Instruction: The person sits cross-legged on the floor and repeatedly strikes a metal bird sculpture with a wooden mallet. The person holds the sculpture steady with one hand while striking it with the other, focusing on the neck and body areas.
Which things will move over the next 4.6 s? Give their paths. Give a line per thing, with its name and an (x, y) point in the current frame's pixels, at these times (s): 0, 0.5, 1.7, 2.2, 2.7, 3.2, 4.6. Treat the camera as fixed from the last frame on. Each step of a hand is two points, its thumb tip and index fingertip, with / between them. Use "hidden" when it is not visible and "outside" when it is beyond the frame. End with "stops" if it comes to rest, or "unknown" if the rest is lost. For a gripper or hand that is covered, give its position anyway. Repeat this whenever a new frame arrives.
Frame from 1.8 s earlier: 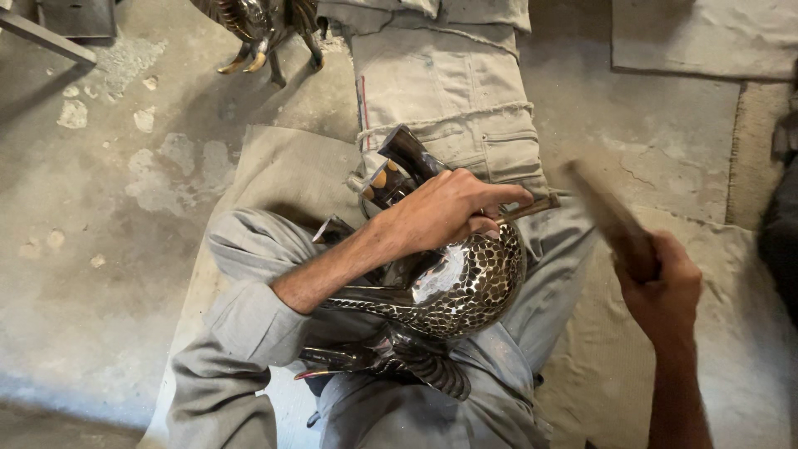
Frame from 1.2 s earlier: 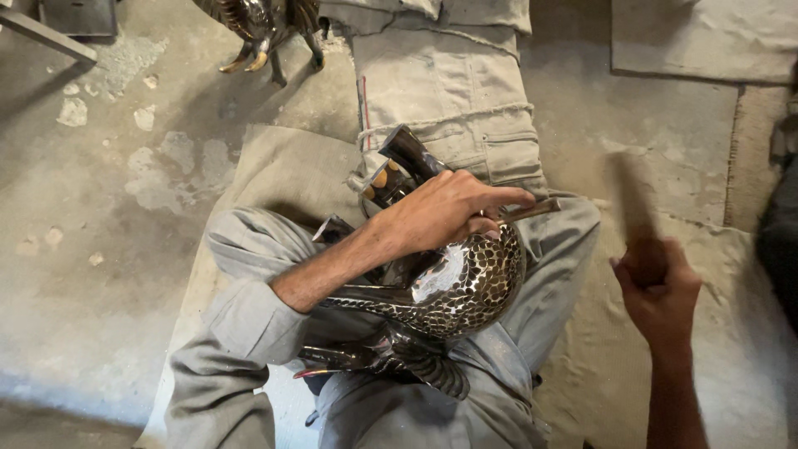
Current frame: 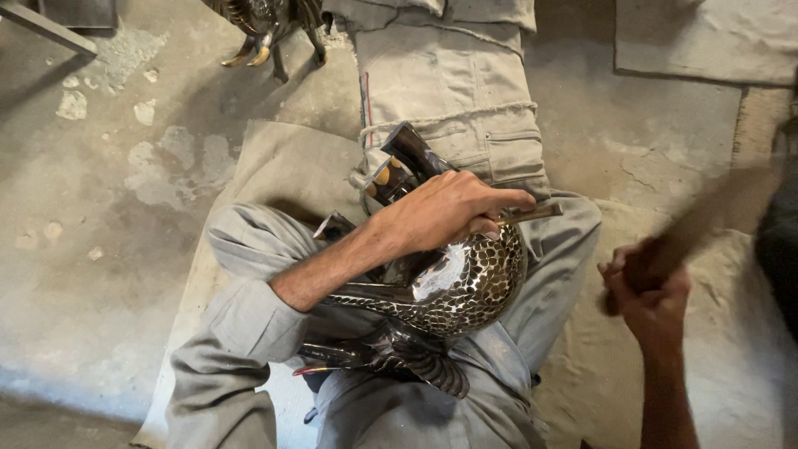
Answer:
flat wooden mallet: (686, 234) (685, 236) (597, 253) (624, 262) (670, 278) (606, 245) (589, 228)
small metal chisel: (531, 215) (531, 217) (527, 228) (531, 234) (528, 236) (519, 217) (521, 222)
left hand: (497, 231)/(530, 195) (496, 234)/(533, 199) (494, 234)/(534, 213) (498, 242)/(540, 219) (494, 243)/(540, 222) (490, 233)/(526, 195) (488, 235)/(527, 201)
right hand: (606, 265)/(630, 256) (602, 265)/(623, 255) (592, 276)/(609, 274) (593, 281)/(611, 272) (595, 281)/(614, 284) (586, 286)/(617, 265) (598, 264)/(619, 245)

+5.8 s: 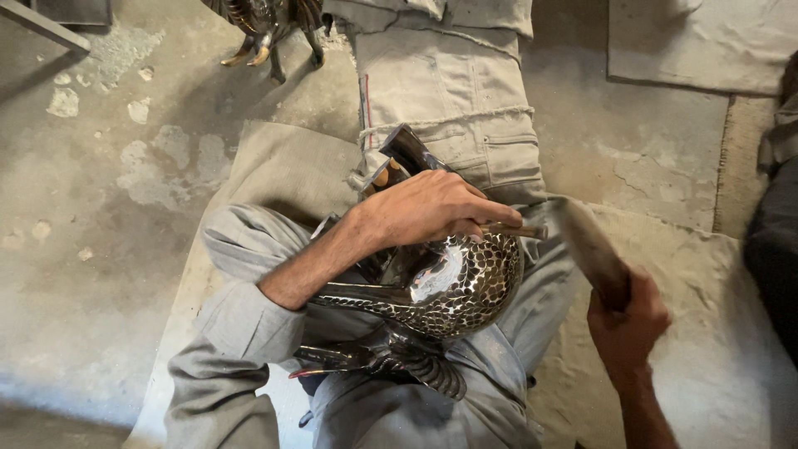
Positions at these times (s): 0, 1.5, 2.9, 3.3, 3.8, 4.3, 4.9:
flat wooden mallet: (592, 256) (619, 261) (645, 246) (583, 257) (550, 295) (515, 283) (591, 283)
small metal chisel: (515, 229) (511, 239) (517, 218) (521, 233) (374, 219) (382, 304) (468, 175)
left hand: (483, 241)/(523, 215) (483, 247)/(521, 222) (491, 239)/(524, 200) (486, 226)/(530, 216) (362, 251)/(372, 208) (383, 316)/(368, 302) (460, 203)/(475, 151)
right hand: (593, 283)/(614, 269) (611, 274)/(631, 265) (620, 277)/(644, 251) (602, 287)/(622, 255) (524, 324)/(532, 301) (501, 290)/(500, 278) (525, 289)/(533, 280)

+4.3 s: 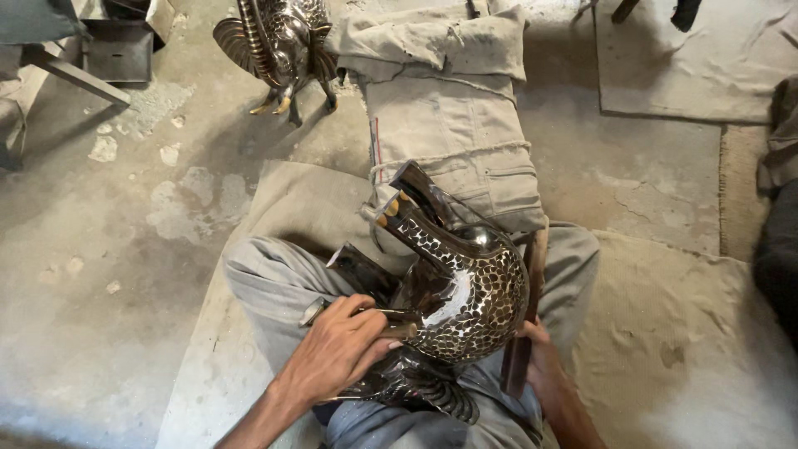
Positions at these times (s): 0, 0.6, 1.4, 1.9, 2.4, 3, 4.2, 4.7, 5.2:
flat wooden mallet: (526, 312) (602, 310) (545, 213) (534, 214) (544, 214) (635, 206) (543, 216) (567, 287) (526, 312)
small metal chisel: (394, 332) (473, 205) (485, 226) (482, 226) (485, 225) (488, 227) (487, 223) (393, 306) (398, 292)
left hand: (395, 344)/(380, 331) (466, 232)/(478, 182) (466, 251)/(489, 206) (468, 250)/(490, 209) (469, 250)/(491, 208) (471, 250)/(494, 208) (458, 236)/(488, 215) (390, 320)/(384, 301) (398, 304)/(372, 307)
right hand: (512, 319)/(511, 306) (536, 318)/(543, 308) (578, 265)/(600, 215) (583, 262)/(591, 213) (587, 262)/(604, 215) (584, 262)/(614, 216) (586, 274)/(598, 231) (537, 341)/(536, 301) (491, 340)/(488, 321)

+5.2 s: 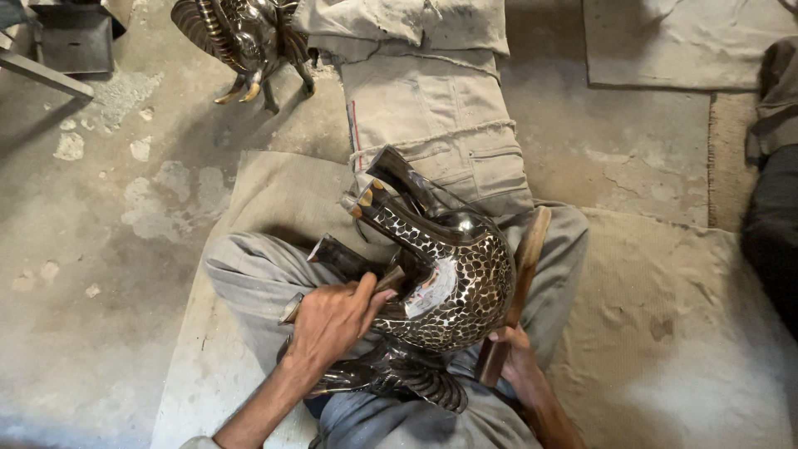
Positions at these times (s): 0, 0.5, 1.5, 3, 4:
patterned metal elephant sculpture: (440, 299) (439, 289) (431, 125) (423, 93) (338, 211)
flat wooden mallet: (517, 293) (510, 301) (604, 154) (520, 109) (336, 154)
small metal chisel: (388, 281) (375, 270) (316, 88) (321, 76) hidden
left hand: (389, 293)/(362, 297) (383, 276)/(362, 281) (355, 94)/(327, 122) (351, 68)/(326, 100) (300, 213)/(312, 204)
right hand: (484, 322)/(480, 303) (487, 334)/(490, 306) (543, 268)/(542, 186) (477, 175)/(499, 124) (383, 220)/(368, 164)

